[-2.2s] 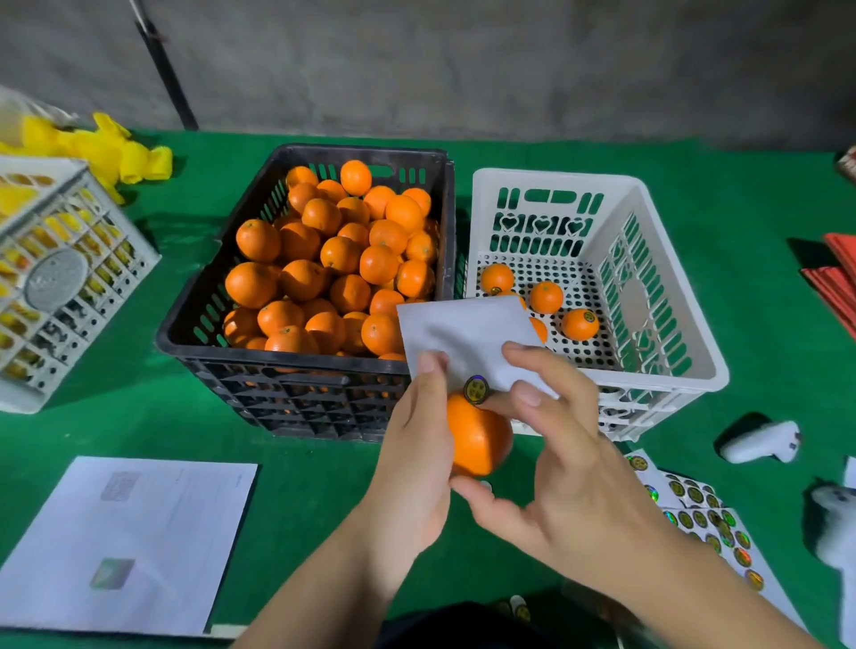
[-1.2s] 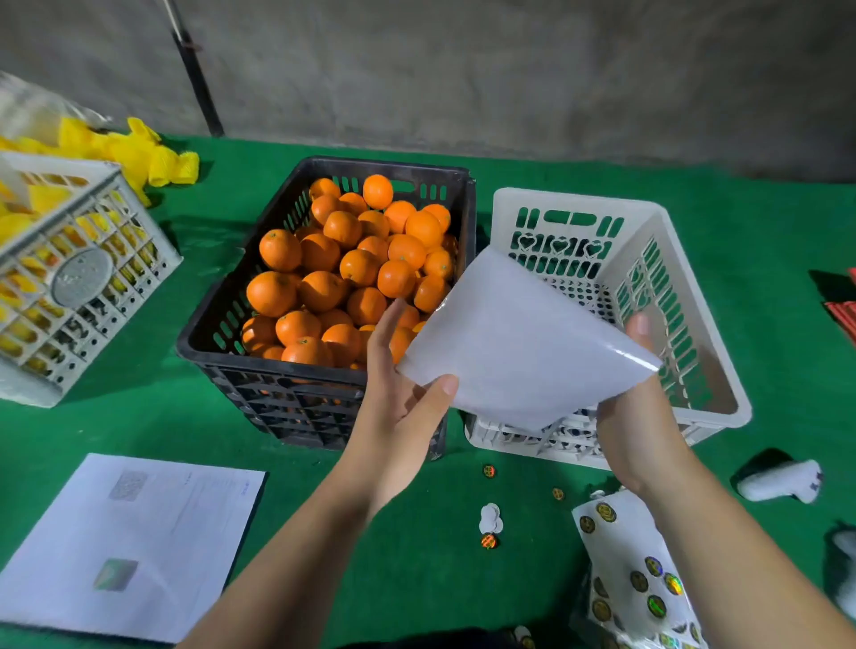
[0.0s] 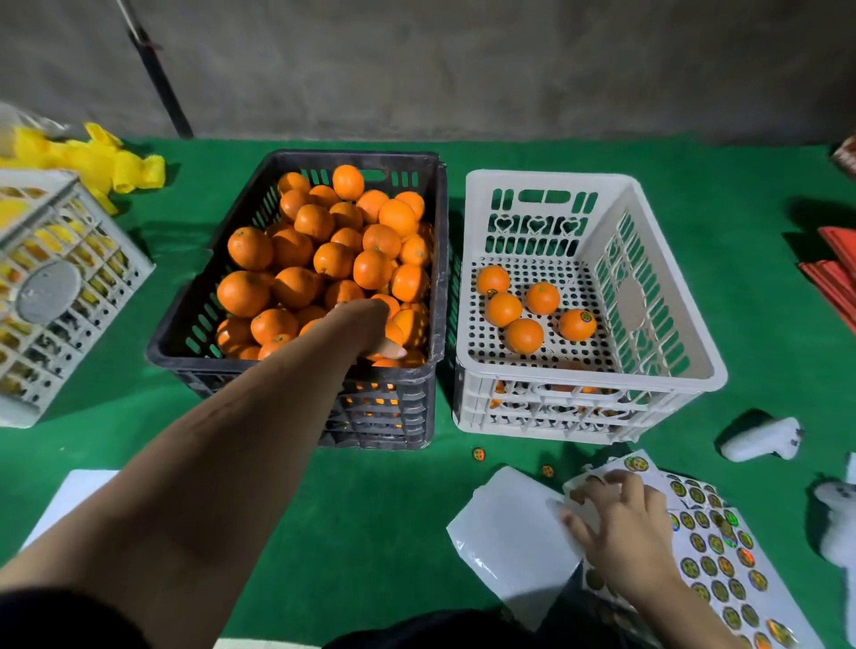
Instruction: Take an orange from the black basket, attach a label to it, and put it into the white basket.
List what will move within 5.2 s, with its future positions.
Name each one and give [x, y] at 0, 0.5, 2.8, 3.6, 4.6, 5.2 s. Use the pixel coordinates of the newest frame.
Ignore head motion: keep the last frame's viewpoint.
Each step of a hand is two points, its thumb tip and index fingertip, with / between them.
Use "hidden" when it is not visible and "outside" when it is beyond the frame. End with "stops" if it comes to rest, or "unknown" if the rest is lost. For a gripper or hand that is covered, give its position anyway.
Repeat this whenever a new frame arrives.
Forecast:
orange: [384, 325] [419, 354] hidden hidden hidden hidden
orange: hidden hidden [386, 242] [555, 498] [540, 477] [548, 334]
round holographic sticker: hidden hidden hidden [577, 479] [572, 500] hidden
left hand: [405, 355]/[377, 317] [448, 381]/[416, 307] [416, 247]/[399, 219] [580, 527]/[569, 467] [553, 491]/[550, 447] [366, 333]/[355, 310]
right hand: [557, 509]/[570, 494] [555, 460]/[545, 429] [608, 519]/[614, 480] [592, 489]/[592, 491] [565, 509]/[541, 444] [522, 361]/[551, 286]

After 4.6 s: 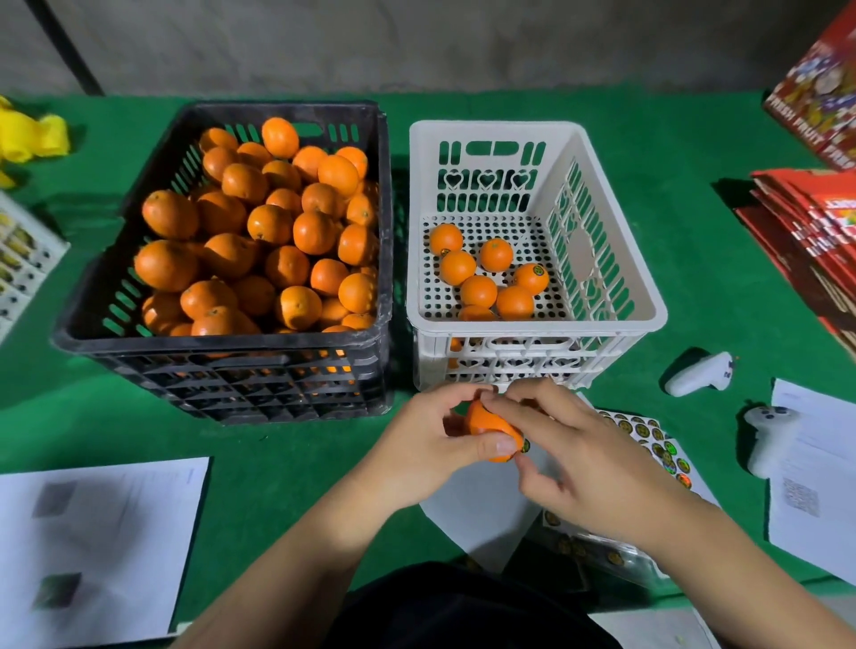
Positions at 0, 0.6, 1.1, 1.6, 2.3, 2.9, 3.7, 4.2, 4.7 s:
orange: [494, 427] [497, 287] hidden hidden hidden hidden hidden hidden hidden
orange: hidden hidden hidden [414, 287] [484, 478] [485, 455] [463, 460] [454, 456] [452, 439]
sheet with a few round stickers: [565, 464] [565, 464] [565, 464] [565, 464] [572, 450] [533, 423] [533, 448] [439, 394] [474, 403]
round holographic sticker: hidden hidden hidden hidden hidden [503, 388] [525, 390] [489, 415] [452, 440]
left hand: [506, 439]/[502, 398] [311, 299]/[297, 276] [338, 325]/[330, 310] [440, 320]/[424, 252] [493, 482]/[497, 417] [512, 433]/[511, 440] [490, 442]/[481, 456] [462, 411]/[471, 412] [444, 399]/[466, 414]
right hand: [518, 455]/[493, 395] [474, 316]/[498, 237] [447, 357]/[459, 288] [499, 407]/[524, 352] [568, 434]/[568, 411] [522, 411]/[515, 367] [528, 402]/[525, 406] [474, 442]/[465, 432] [466, 459]/[460, 431]

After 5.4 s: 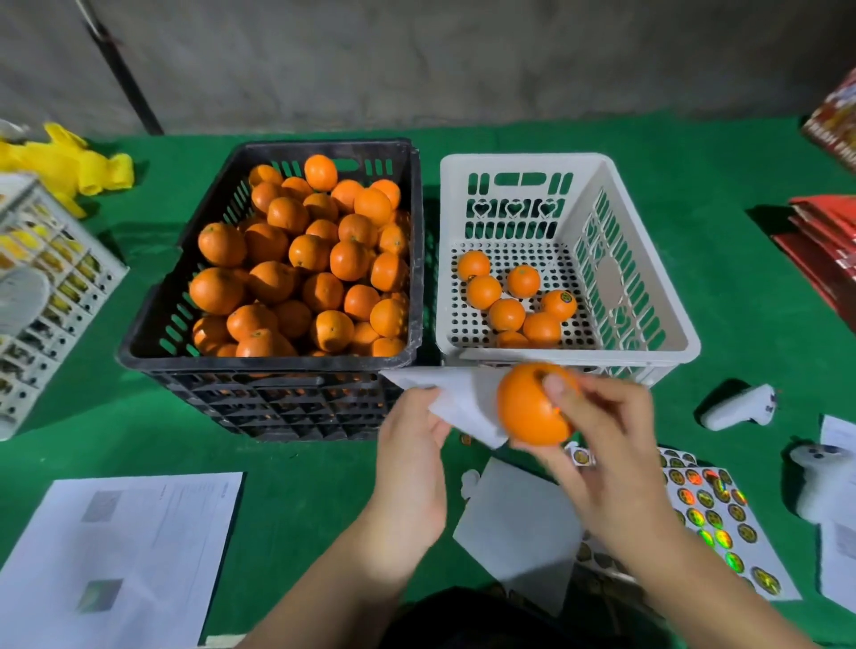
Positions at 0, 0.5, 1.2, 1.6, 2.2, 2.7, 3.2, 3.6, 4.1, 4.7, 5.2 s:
orange: hidden hidden hidden hidden hidden hidden hidden hidden hidden [381, 272] [446, 450]
sheet with a few round stickers: [461, 397] [389, 378] [361, 344] [396, 365] [412, 378] [389, 369] [372, 376] [371, 368] [375, 363] [405, 359] [469, 485]
round holographic sticker: hidden hidden [490, 321] [510, 348] [528, 370] [518, 361] [508, 364] [508, 353] [510, 347] [512, 351] [514, 422]
left hand: [441, 394]/[461, 392] [399, 382]/[423, 358] [355, 314]/[366, 325] [344, 321]/[342, 280] [330, 301]/[323, 267] [317, 281]/[321, 275] [320, 285]/[324, 283] [340, 310]/[322, 256] [330, 298]/[326, 256] [405, 275]/[356, 232] [459, 425]/[464, 410]
right hand: [523, 437]/[553, 372] [526, 305]/[507, 292] [462, 338]/[456, 321] [483, 353]/[476, 329] [504, 374]/[499, 350] [493, 364]/[487, 339] [482, 367]/[476, 344] [478, 358]/[474, 335] [480, 349]/[478, 325] [484, 358]/[480, 334] [487, 432]/[480, 405]

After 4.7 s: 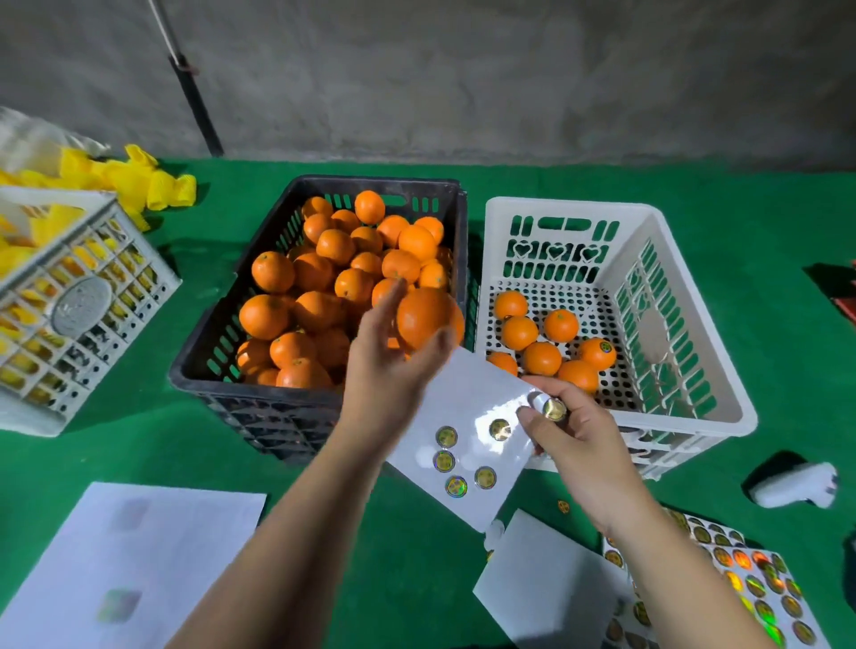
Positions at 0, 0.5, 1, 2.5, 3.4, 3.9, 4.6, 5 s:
orange: [429, 320] [481, 508] [486, 522] [499, 519] [488, 495] [557, 363] hidden hidden
sheet with a few round stickers: [465, 436] [516, 571] [498, 554] stops
round holographic sticker: [554, 408] [549, 480] [543, 491] [529, 456] [492, 496] [554, 363] hidden hidden
round holographic sticker: hidden hidden hidden hidden [481, 424] [457, 394] [520, 395] [525, 390]
left hand: [454, 326]/[408, 277] [497, 485]/[501, 467] [530, 487]/[534, 485] [526, 469]/[522, 462] [480, 445]/[488, 449] [456, 419]/[468, 420] [484, 407]/[493, 416] [368, 377]/[375, 335]
right hand: [524, 411]/[521, 386] [520, 487]/[514, 457] [518, 505]/[503, 451] [542, 471]/[541, 474] [489, 492]/[506, 448] [554, 363]/[570, 328] [513, 398]/[503, 394] [517, 400]/[507, 393]

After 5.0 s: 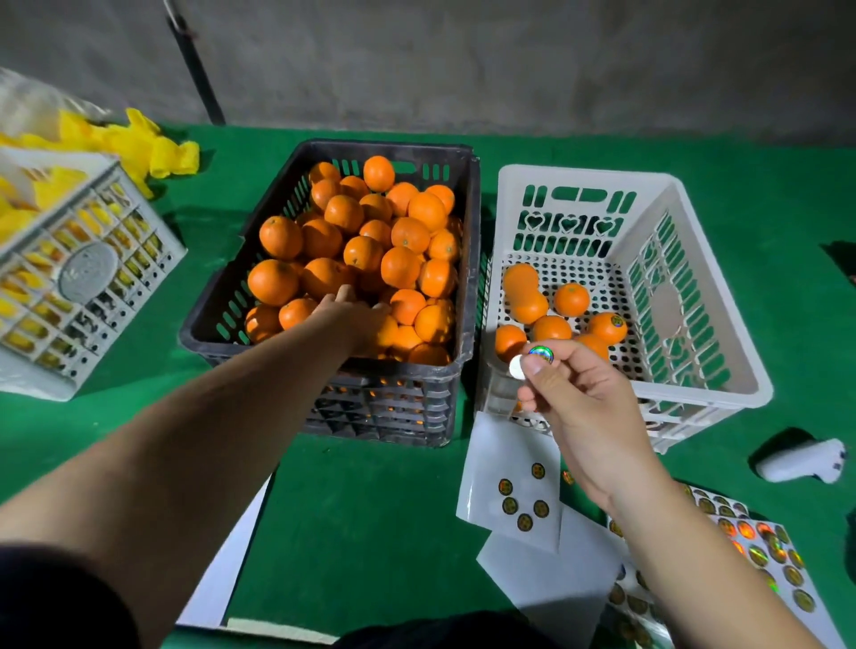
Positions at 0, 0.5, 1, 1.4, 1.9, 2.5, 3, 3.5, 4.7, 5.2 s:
orange: [379, 332] [405, 233] [525, 404] [509, 399] [481, 393] [508, 414] [500, 417] [516, 430] [637, 363] [637, 363]
round holographic sticker: [540, 355] [542, 369] [562, 371] [579, 374] [601, 376] [531, 418] [538, 428] [547, 439] hidden hidden
round holographic sticker: hidden hidden hidden hidden hidden hidden hidden hidden [500, 346] [533, 327]
left hand: [378, 346]/[384, 304] [419, 226]/[404, 239] [537, 409]/[548, 393] [529, 412]/[521, 389] [495, 401]/[490, 384] [526, 439]/[504, 391] [469, 367]/[498, 357] [479, 420]/[497, 407] [496, 346]/[495, 339] [405, 284]/[409, 241]
right hand: [533, 364]/[522, 358] [549, 366]/[544, 361] [545, 380]/[539, 372] [545, 395]/[535, 391] [605, 378]/[602, 372] [534, 418]/[523, 374] [510, 447]/[517, 375] [553, 446]/[510, 409] [500, 359]/[499, 355] [532, 336]/[530, 330]

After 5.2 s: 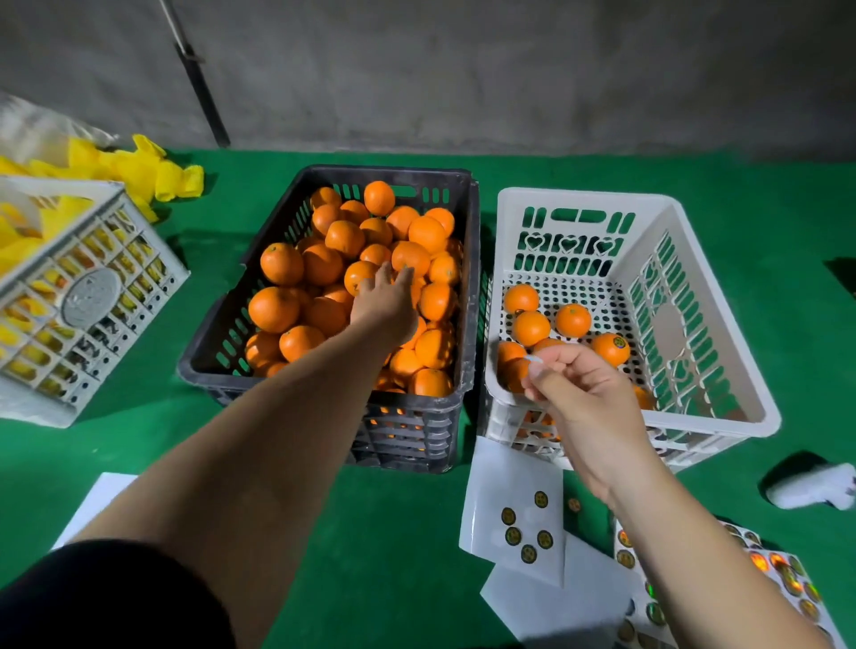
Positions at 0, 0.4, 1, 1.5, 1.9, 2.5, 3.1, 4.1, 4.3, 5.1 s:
orange: [405, 288] [413, 275] [499, 418] [507, 442] [507, 436] hidden hidden hidden hidden hidden
orange: [433, 347] [433, 347] [433, 347] [433, 347] [433, 347] [433, 347] hidden [473, 526] [489, 525] [482, 498]
sheet with a few round stickers: [514, 508] [514, 508] [514, 508] [514, 508] [514, 508] [514, 508] [507, 502] [519, 507] [522, 493] [520, 480]
round holographic sticker: [534, 359] [539, 368] [513, 415] [517, 432] [514, 424] hidden hidden hidden hidden hidden
left hand: [405, 309]/[409, 266] [431, 300]/[407, 254] [521, 454]/[495, 363] [531, 476]/[508, 389] [535, 468]/[509, 386] [448, 377]/[454, 365] [405, 365]/[435, 329] [501, 560]/[480, 491] [513, 548]/[505, 496] [512, 513]/[486, 464]
right hand: [532, 368]/[530, 361] [550, 369]/[540, 362] [514, 408]/[517, 376] [519, 422]/[504, 398] [517, 422]/[496, 390] [543, 390]/[577, 353] [503, 512]/[548, 478] [534, 511]/[537, 476] [539, 503]/[535, 468] [594, 448]/[599, 429]

